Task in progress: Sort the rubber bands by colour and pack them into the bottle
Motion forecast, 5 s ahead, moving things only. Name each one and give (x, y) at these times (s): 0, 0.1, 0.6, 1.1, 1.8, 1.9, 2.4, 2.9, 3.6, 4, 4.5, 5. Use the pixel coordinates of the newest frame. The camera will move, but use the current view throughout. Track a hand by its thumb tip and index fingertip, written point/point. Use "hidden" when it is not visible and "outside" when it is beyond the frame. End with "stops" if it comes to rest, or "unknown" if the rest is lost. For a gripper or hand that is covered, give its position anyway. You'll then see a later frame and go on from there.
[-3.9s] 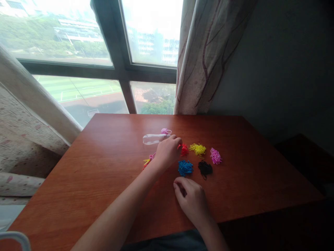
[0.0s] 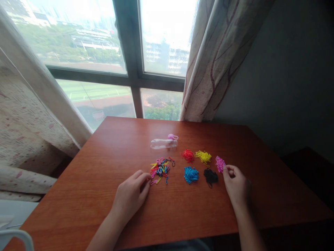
blue rubber band: (167, 181) (167, 181) (167, 181) (167, 181) (167, 181) (167, 181) (167, 181) (167, 181) (169, 178) (183, 173) hidden hidden
left hand: (149, 181)/(151, 182) (149, 181)/(151, 182) (152, 185)/(154, 181) (151, 184)/(151, 184) (151, 183)/(151, 184) (151, 183)/(150, 184) (152, 184)/(151, 183) (152, 183)/(152, 182) (166, 182)/(165, 185) (179, 174)/(179, 176) (172, 172)/(174, 174) (149, 181)/(151, 182)
right hand: (225, 168)/(225, 168) (223, 168)/(223, 169) (175, 190)/(172, 193) (175, 191)/(172, 194) (175, 190)/(173, 194) (176, 190)/(172, 193) (174, 188)/(172, 191) (170, 184)/(169, 186) (176, 193)/(172, 196) stops

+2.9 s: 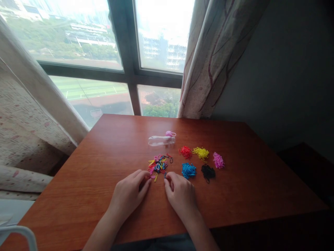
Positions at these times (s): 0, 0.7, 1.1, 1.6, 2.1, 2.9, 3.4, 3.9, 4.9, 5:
blue rubber band: (165, 176) (166, 175) (181, 169) hidden hidden hidden hidden hidden hidden hidden
pink rubber band: (153, 177) (153, 177) (153, 177) (153, 177) (153, 177) (153, 177) (153, 177) (152, 179) (223, 161) (221, 160)
left hand: (149, 180)/(150, 179) (164, 179)/(163, 181) (177, 170)/(177, 172) (170, 169)/(172, 170) (147, 178)/(148, 179) (154, 182)/(154, 183) (149, 176)/(150, 177) (148, 178)/(149, 178) stops
right hand: (168, 181)/(167, 182) (174, 189)/(170, 192) (175, 190)/(171, 194) (174, 190)/(169, 193) (173, 189)/(169, 193) (170, 187)/(166, 190) (164, 184)/(161, 188) (157, 181)/(156, 184) (226, 160)/(227, 162) (225, 159)/(226, 160)

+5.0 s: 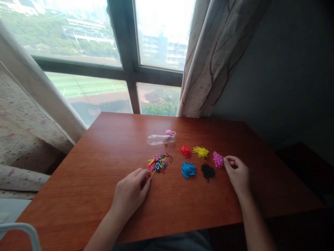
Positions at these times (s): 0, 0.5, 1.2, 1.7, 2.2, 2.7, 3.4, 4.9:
yellow rubber band: (153, 172) (154, 173) (158, 175) (199, 164) (204, 151) hidden hidden hidden
red rubber band: hidden hidden hidden hidden hidden hidden (150, 168) (186, 147)
left hand: (150, 178)/(149, 179) (149, 179)/(149, 179) (153, 178)/(154, 179) (193, 163)/(193, 165) (198, 155)/(198, 156) (158, 165)/(159, 166) (148, 172)/(148, 172) (184, 146)/(184, 148)
right hand: (225, 159)/(225, 160) (216, 165)/(215, 165) (169, 194)/(165, 197) (168, 195)/(167, 200) (169, 195)/(165, 198) (169, 193)/(165, 196) (169, 183)/(165, 184) (170, 184)/(164, 185)

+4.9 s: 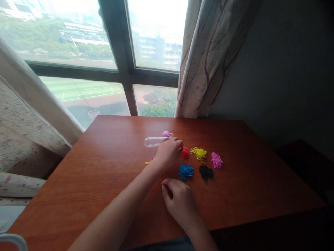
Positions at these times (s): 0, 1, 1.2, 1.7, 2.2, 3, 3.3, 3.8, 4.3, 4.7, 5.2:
yellow rubber band: hidden hidden hidden (157, 171) (159, 171) (181, 164) (203, 151) hidden hidden hidden hidden
left hand: (181, 148)/(181, 149) (143, 169)/(144, 168) (145, 170)/(148, 168) (147, 173)/(151, 173) stops
right hand: (167, 187)/(162, 188) (164, 175)/(165, 161) (164, 175)/(161, 165) (163, 179)/(159, 176) (160, 175)/(159, 173) (187, 164)/(184, 163) (207, 150)/(206, 151) (202, 155)/(199, 154) (171, 180)/(166, 181) (170, 180)/(166, 177) (166, 179)/(163, 172)

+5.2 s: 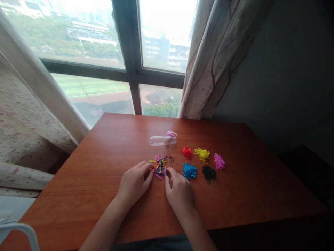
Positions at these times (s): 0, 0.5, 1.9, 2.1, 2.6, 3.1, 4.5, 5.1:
black rubber band: hidden (166, 173) (167, 174) (180, 175) (212, 178) hidden hidden hidden
blue rubber band: hidden hidden hidden hidden hidden hidden (161, 172) (194, 167)
left hand: (153, 171)/(155, 170) (153, 171)/(155, 170) (152, 171)/(155, 169) (152, 170)/(154, 169) (151, 170)/(154, 169) (151, 170)/(153, 168) (158, 175)/(160, 173) (191, 171)/(190, 170)
right hand: (169, 177)/(167, 170) (170, 178)/(166, 177) (172, 178)/(168, 180) (185, 180)/(182, 180) (215, 180)/(215, 182) (207, 183)/(206, 182) (177, 185)/(173, 186) (179, 190)/(176, 194)

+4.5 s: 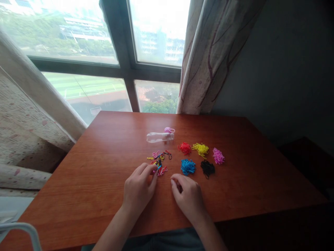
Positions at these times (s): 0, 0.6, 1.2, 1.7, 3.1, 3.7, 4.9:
blue rubber band: (158, 169) (191, 163) hidden hidden hidden hidden hidden
pink rubber band: (163, 172) (163, 172) (163, 172) (163, 171) (164, 176) (223, 156) hidden
left hand: (156, 172)/(158, 171) (189, 167)/(188, 166) (152, 172)/(153, 171) (151, 176)/(153, 176) (151, 175)/(153, 177) (151, 176)/(154, 176) (160, 169)/(160, 172)
right hand: (175, 181)/(171, 183) (177, 186)/(174, 191) (174, 184)/(169, 186) (170, 174)/(167, 165) (169, 179)/(167, 182) (227, 156)/(227, 158) (179, 180)/(175, 182)

